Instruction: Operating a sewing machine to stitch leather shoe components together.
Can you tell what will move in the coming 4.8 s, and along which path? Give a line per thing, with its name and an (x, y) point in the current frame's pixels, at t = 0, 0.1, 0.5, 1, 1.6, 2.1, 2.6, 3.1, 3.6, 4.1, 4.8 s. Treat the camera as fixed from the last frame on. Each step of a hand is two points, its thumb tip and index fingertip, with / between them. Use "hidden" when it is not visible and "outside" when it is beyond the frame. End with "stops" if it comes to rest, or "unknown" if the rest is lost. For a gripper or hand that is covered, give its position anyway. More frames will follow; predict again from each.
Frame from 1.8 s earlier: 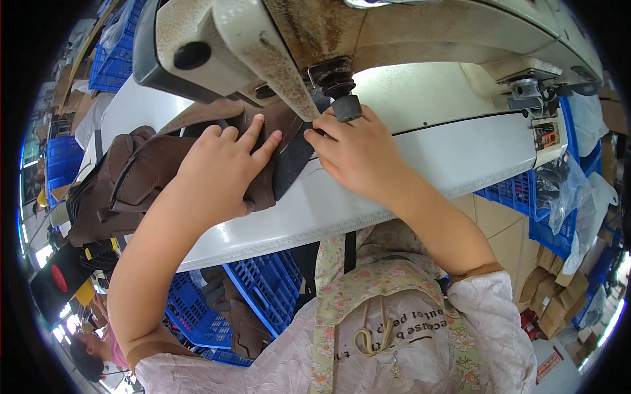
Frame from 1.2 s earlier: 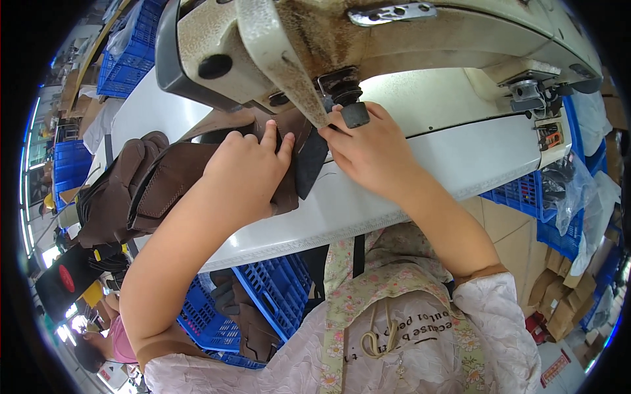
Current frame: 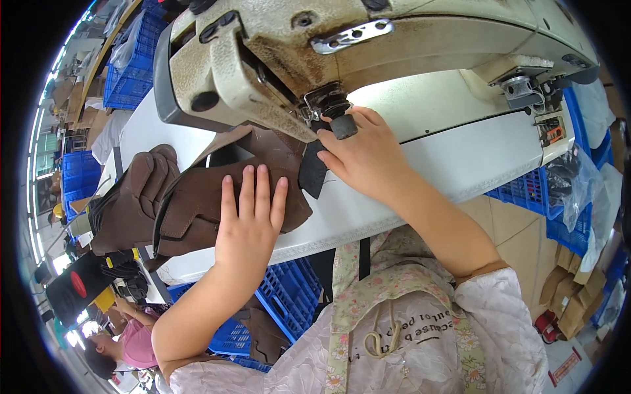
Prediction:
brown leather boot upper with black edge strip: (232, 192) (234, 196) (240, 195) (240, 193) (241, 193) (240, 194) (245, 194) (243, 197) (248, 196) (254, 194) (272, 198)
left hand: (266, 218)/(278, 179) (267, 216)/(280, 180) (278, 216)/(285, 183) (276, 220)/(293, 181) (277, 221)/(294, 182) (272, 224)/(297, 181) (279, 230)/(301, 181) (298, 196)/(291, 151) (294, 184)/(292, 145) (305, 173)/(295, 138) (328, 153)/(309, 143)
right hand: (325, 156)/(329, 145) (324, 157)/(328, 147) (327, 168)/(329, 146) (327, 172)/(327, 141) (326, 174)/(327, 142) (327, 175)/(327, 145) (331, 171)/(329, 143) (332, 170)/(328, 141) (331, 170)/(328, 142) (336, 156)/(333, 134) (344, 138)/(333, 116)

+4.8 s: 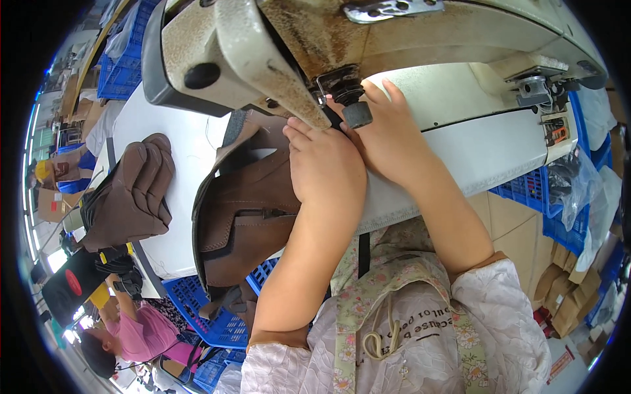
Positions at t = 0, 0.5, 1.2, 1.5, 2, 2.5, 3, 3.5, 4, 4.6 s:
brown leather boot upper with black edge strip: (271, 189) (269, 190) (272, 190) (280, 193) (284, 189) (285, 186) (276, 178) (268, 174) (264, 172) (264, 165)
left hand: (331, 142)/(311, 131) (339, 186)/(321, 146) (322, 189)/(317, 155) (329, 185)/(320, 156) (336, 188)/(327, 157) (335, 186)/(325, 155) (326, 177)/(317, 144) (325, 181)/(321, 135) (324, 180)/(320, 137) (320, 172)/(312, 128)
right hand: (349, 126)/(337, 104) (350, 132)/(339, 125) (348, 131)/(343, 127) (351, 133)/(346, 127) (355, 134)/(358, 129) (354, 133)/(357, 128) (351, 130)/(356, 124) (358, 135)/(343, 127) (360, 136)/(346, 129) (361, 127)/(345, 122)

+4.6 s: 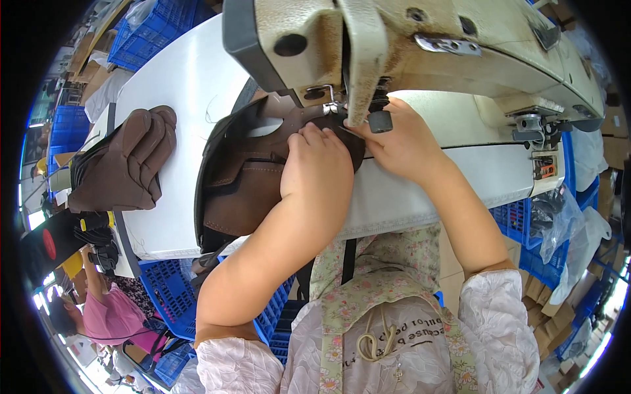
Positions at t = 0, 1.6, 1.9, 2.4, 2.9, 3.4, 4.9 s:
brown leather boot upper with black edge strip: (268, 158) (308, 137) (309, 134) (298, 135) (252, 143) (241, 115) (245, 109)
left hand: (321, 174)/(321, 131) (326, 151)/(317, 127) (305, 159)/(327, 128) (351, 155)/(343, 124) (323, 167)/(328, 132) (314, 155)/(319, 132) (302, 156)/(321, 130)
right hand: (367, 138)/(354, 130) (395, 119)/(371, 108) (397, 120)/(375, 109) (388, 119)/(368, 111) (369, 123)/(360, 117) (367, 127)/(355, 119) (372, 135)/(370, 130)

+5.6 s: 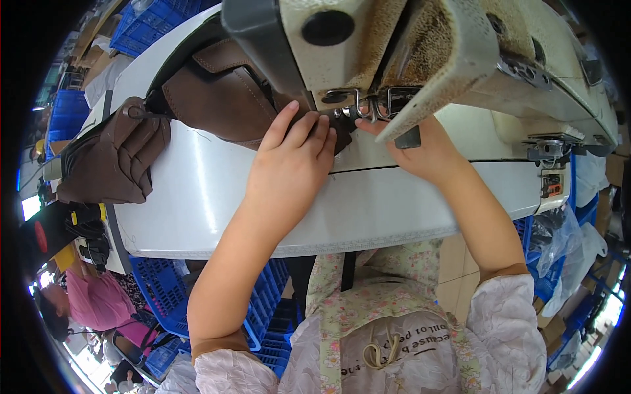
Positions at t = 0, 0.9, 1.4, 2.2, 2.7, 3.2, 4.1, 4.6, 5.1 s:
brown leather boot upper with black edge strip: (242, 100) (235, 93) (235, 83) (234, 85) (234, 81) (234, 78) (234, 75) (228, 72) (223, 79)
left hand: (315, 156)/(328, 135) (295, 154)/(325, 124) (294, 148)/(319, 126) (300, 146)/(320, 126) (301, 145)/(319, 125) (304, 145)/(319, 126) (312, 140)/(321, 126) (313, 135)/(324, 117) (308, 136)/(320, 117)
right hand: (387, 137)/(391, 138) (381, 136)/(374, 131) (379, 143)/(372, 138) (381, 148)/(374, 145) (383, 149)/(372, 146) (382, 148)/(368, 141) (386, 140)/(363, 128) (381, 136)/(380, 137) (377, 131)/(380, 133)

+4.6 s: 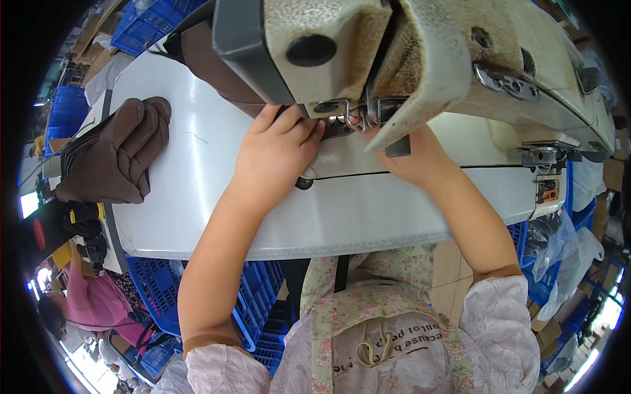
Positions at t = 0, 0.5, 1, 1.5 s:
brown leather boot upper with black edge strip: (225, 77) (220, 84) (214, 76) (210, 75)

